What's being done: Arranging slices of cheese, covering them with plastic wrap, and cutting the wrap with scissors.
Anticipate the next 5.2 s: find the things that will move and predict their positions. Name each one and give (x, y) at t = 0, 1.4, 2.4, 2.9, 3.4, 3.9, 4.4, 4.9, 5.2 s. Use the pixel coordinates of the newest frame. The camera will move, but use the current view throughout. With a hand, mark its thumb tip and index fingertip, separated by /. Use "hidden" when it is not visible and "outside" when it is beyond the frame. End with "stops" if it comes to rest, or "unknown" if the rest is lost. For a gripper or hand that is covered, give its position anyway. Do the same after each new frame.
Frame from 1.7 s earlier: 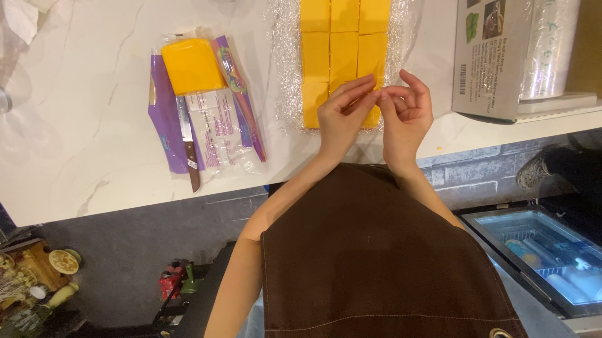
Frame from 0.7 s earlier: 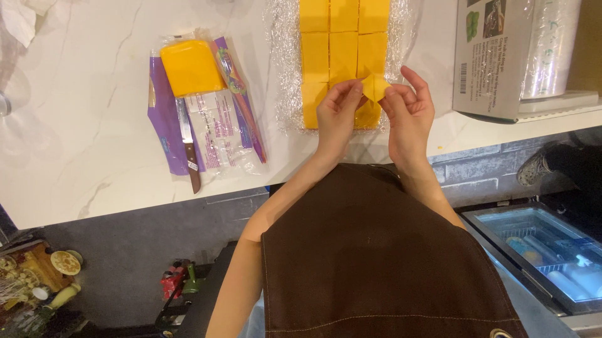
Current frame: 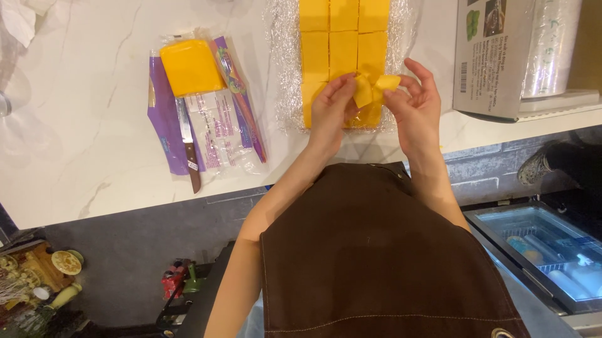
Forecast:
yellow cheese slice: (373, 89) (365, 98) (369, 90) (362, 91) (360, 94) (368, 110) (367, 108) (363, 105) (353, 91)
left hand: (345, 83)/(352, 77) (366, 101)/(372, 87) (370, 93)/(372, 74) (352, 121)/(363, 106) (342, 120)/(351, 111) (367, 98)/(364, 88) (367, 95)/(365, 81) (367, 131)/(373, 100) (363, 140)/(368, 102)
right hand: (388, 94)/(406, 61) (378, 103)/(353, 69) (388, 92)/(373, 85) (398, 83)/(364, 82) (394, 90)/(363, 84) (373, 123)/(377, 91) (376, 119)/(392, 93) (380, 120)/(396, 94) (386, 122)/(400, 98)

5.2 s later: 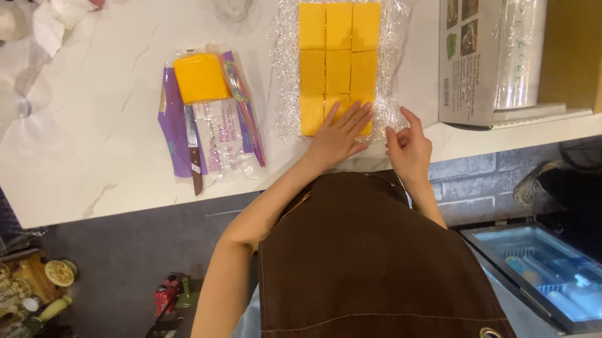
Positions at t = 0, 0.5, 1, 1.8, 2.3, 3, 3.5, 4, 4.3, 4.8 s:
cheese slices layered on plastic wrap: (338, 71) (338, 71) (338, 71) (338, 71) (338, 71) (338, 71) (350, 46) (374, 33) (385, 17) (389, 18)
left hand: (366, 148)/(371, 111) (372, 126)/(369, 91) (336, 56)/(320, 26) outside unknown
right hand: (387, 130)/(402, 108) (376, 117)/(382, 97) (355, 57)/(355, 30) (446, 119)/(426, 110) (467, 86)/(459, 82) (415, 99)/(427, 87) (405, 94)/(406, 97) (427, 76)/(429, 77) (437, 68)/(440, 71) (439, 96)/(447, 88)

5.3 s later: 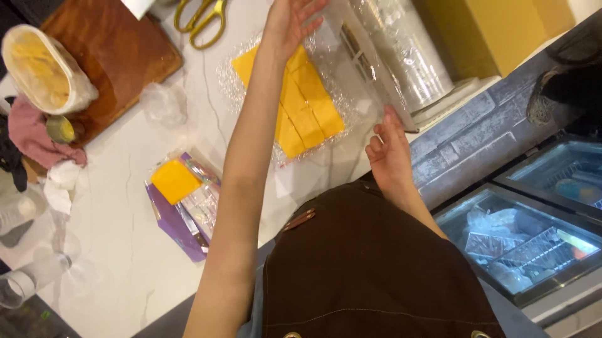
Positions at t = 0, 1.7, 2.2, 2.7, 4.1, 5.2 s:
sheet of clear plastic wrap: hidden (495, 23) (493, 30) (264, 110) (296, 96) (296, 93)
left hand: outside outside outside/(187, 7) unknown
right hand: (386, 120)/(385, 103) outside/(578, 70) unknown

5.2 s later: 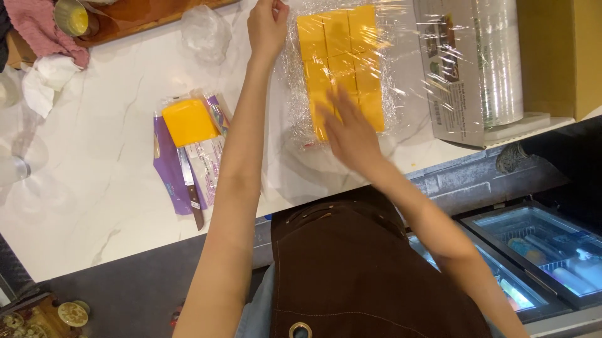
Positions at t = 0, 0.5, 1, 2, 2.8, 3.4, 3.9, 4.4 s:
sheet of clear plastic wrap: (356, 71) (355, 72) (347, 73) (350, 83) (352, 82) (354, 80) (355, 80) (356, 75)
left hand: (286, 7)/(281, 7) (273, 30)/(274, 16) (310, 137)/(307, 141) (308, 141)/(313, 144) (314, 116)/(312, 122) (308, 118)/(306, 120) (297, 101)/(293, 77) (305, 96)/(301, 72)
right hand: (325, 126)/(321, 107) (301, 88)/(307, 53) (342, 107)/(342, 85) (323, 153)/(323, 148) (325, 154)/(323, 151) (325, 153)/(322, 150) stops

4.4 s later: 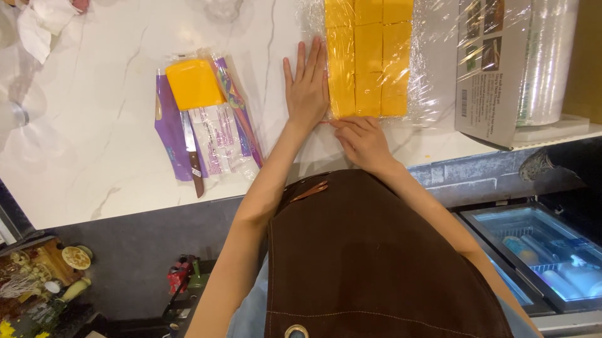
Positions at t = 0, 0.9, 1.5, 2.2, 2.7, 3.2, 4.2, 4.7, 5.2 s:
sheet of clear plastic wrap: (384, 53) (389, 50) (388, 48) (386, 50) (388, 49) (381, 53) (387, 38) stops
left hand: (322, 72)/(321, 43) (333, 79)/(332, 91) outside/(316, 3) outside outside (361, 26)/outside (340, 12)/outside unknown
right hand: (339, 135)/(337, 130) (342, 139)/(340, 137) (340, 139)/(339, 134) (342, 139)/(340, 135) (340, 142)/(339, 138) (366, 121)/(355, 110) (405, 144)/(405, 135) (460, 137)/(456, 132) (451, 148)/(450, 143)

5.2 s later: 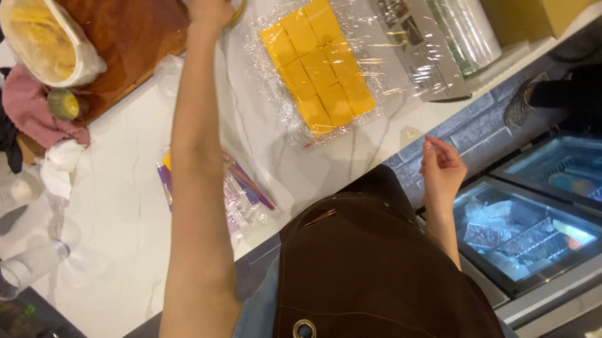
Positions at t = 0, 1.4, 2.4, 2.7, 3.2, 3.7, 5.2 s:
sheet of clear plastic wrap: (334, 64) (356, 80) (359, 80) (358, 79) (362, 83) stops
yellow-handled scissors: hidden (440, 182) (442, 179) (443, 178) (442, 207) (452, 216) (447, 179)
right hand: (427, 141)/(425, 136) (440, 129)/(436, 127) (442, 129)/(437, 129) (442, 127)/(438, 126) (447, 125)/(443, 125) (444, 126)/(441, 124) (442, 131)/(442, 131)

